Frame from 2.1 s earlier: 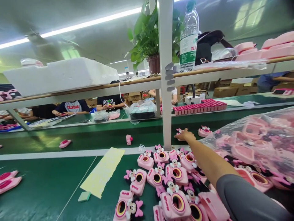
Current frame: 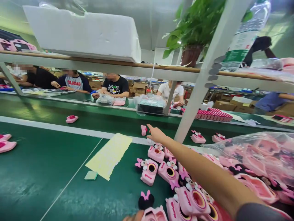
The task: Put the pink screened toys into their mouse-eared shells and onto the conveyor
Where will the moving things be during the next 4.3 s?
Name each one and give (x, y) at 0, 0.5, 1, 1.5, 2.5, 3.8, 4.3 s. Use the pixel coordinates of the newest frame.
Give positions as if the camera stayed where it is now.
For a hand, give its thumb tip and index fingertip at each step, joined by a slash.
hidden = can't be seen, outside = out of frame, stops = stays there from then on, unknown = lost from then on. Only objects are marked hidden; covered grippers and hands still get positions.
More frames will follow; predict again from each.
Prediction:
pink screened toy camera: (144, 130) (140, 128) (209, 202) outside outside hidden outside
right hand: (147, 136)/(147, 126) (142, 133)/(141, 124) outside/(193, 168) outside/(194, 203) outside/(160, 214) unknown

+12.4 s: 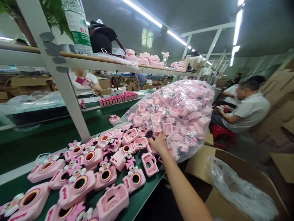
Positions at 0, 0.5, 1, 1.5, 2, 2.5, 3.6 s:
bunch of pink mouse-eared shells: (155, 141) (155, 141) (157, 138) (146, 144) (137, 146) (133, 145) hidden
pink mouse-eared shell: (149, 164) (149, 164) (149, 164) (149, 164) (144, 190) (105, 179) hidden
pink mouse-eared shell: (113, 201) (112, 203) (111, 204) (102, 206) (97, 216) stops
right hand: (150, 139)/(160, 133) (151, 140)/(154, 138) (150, 145)/(156, 142) (143, 152)/(151, 147) (138, 148)/(142, 142) (138, 139)/(140, 137) (66, 171)/(59, 167)

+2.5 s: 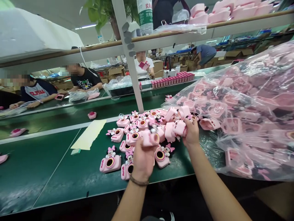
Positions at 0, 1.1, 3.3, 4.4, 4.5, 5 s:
pink screened toy camera: (92, 115) (92, 115) (92, 115) (98, 115) (94, 115) (71, 141)
pink mouse-eared shell: (111, 163) (111, 163) (107, 172) hidden hidden (99, 169)
pink mouse-eared shell: (128, 171) (128, 171) hidden hidden hidden (105, 164)
left hand: (144, 137)/(151, 134) (112, 131)/(112, 131) (97, 171)/(98, 155) unknown
right hand: (184, 118)/(187, 118) (130, 123)/(127, 119) unknown

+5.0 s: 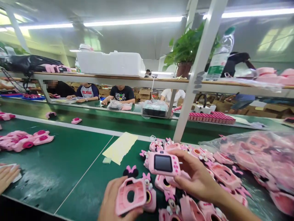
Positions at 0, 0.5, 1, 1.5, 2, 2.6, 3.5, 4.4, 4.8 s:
pink screened toy camera: (163, 164) outside (201, 213) (190, 200) outside outside outside outside outside
pink mouse-eared shell: (131, 196) (181, 198) (178, 199) (174, 193) (190, 210) (186, 211) (194, 217) outside outside
left hand: (136, 206)/(128, 182) outside/(193, 200) outside/(189, 192) (185, 214)/(180, 185) outside/(193, 193) outside/(190, 195) outside/(202, 201) outside/(201, 213) outside/(185, 215)
right hand: (173, 176)/(168, 155) outside/(213, 211) outside/(200, 203) (204, 220)/(191, 195) outside/(213, 204) outside (225, 219)/(216, 214) outside/(223, 213) outside/(201, 217)

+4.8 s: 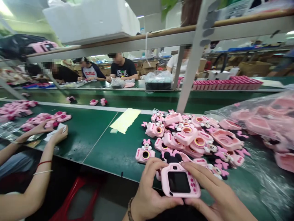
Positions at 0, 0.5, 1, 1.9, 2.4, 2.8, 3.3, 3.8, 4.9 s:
pink screened toy camera: (180, 182) (118, 155) (116, 159) (116, 158) (120, 155) (120, 153) (118, 155) (121, 152) (163, 138)
pink mouse-eared shell: (180, 180) (118, 154) (116, 158) (116, 157) (119, 154) (120, 152) (117, 154) (120, 151) (163, 137)
small green sponge pad: (114, 131) (110, 132) (114, 155) (118, 149) (124, 146) (117, 160) (122, 150) (133, 128) (127, 133)
left hand: (184, 207)/(168, 166) (119, 164)/(114, 152) (123, 160)/(118, 150) (121, 161)/(114, 153) (123, 160)/(115, 152) (119, 159)/(115, 150) (119, 159)/(115, 150) (124, 159)/(113, 151) (150, 158)/(141, 135)
right hand: (187, 196)/(183, 167) (111, 130)/(112, 125) (112, 150)/(113, 151) (115, 155)/(116, 158) (121, 147)/(119, 146) (115, 156)/(115, 157) (116, 154)/(115, 155) (131, 129)/(132, 129) (177, 124)/(158, 129)

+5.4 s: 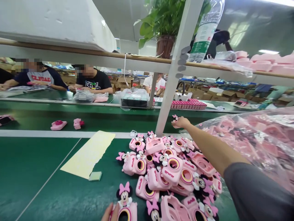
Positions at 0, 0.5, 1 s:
pink screened toy camera: (176, 123) (175, 128) (193, 130)
pink mouse-eared shell: (176, 122) (175, 127) (193, 129)
right hand: (173, 118)/(175, 119) (171, 122)/(175, 121) (216, 195)/(210, 177)

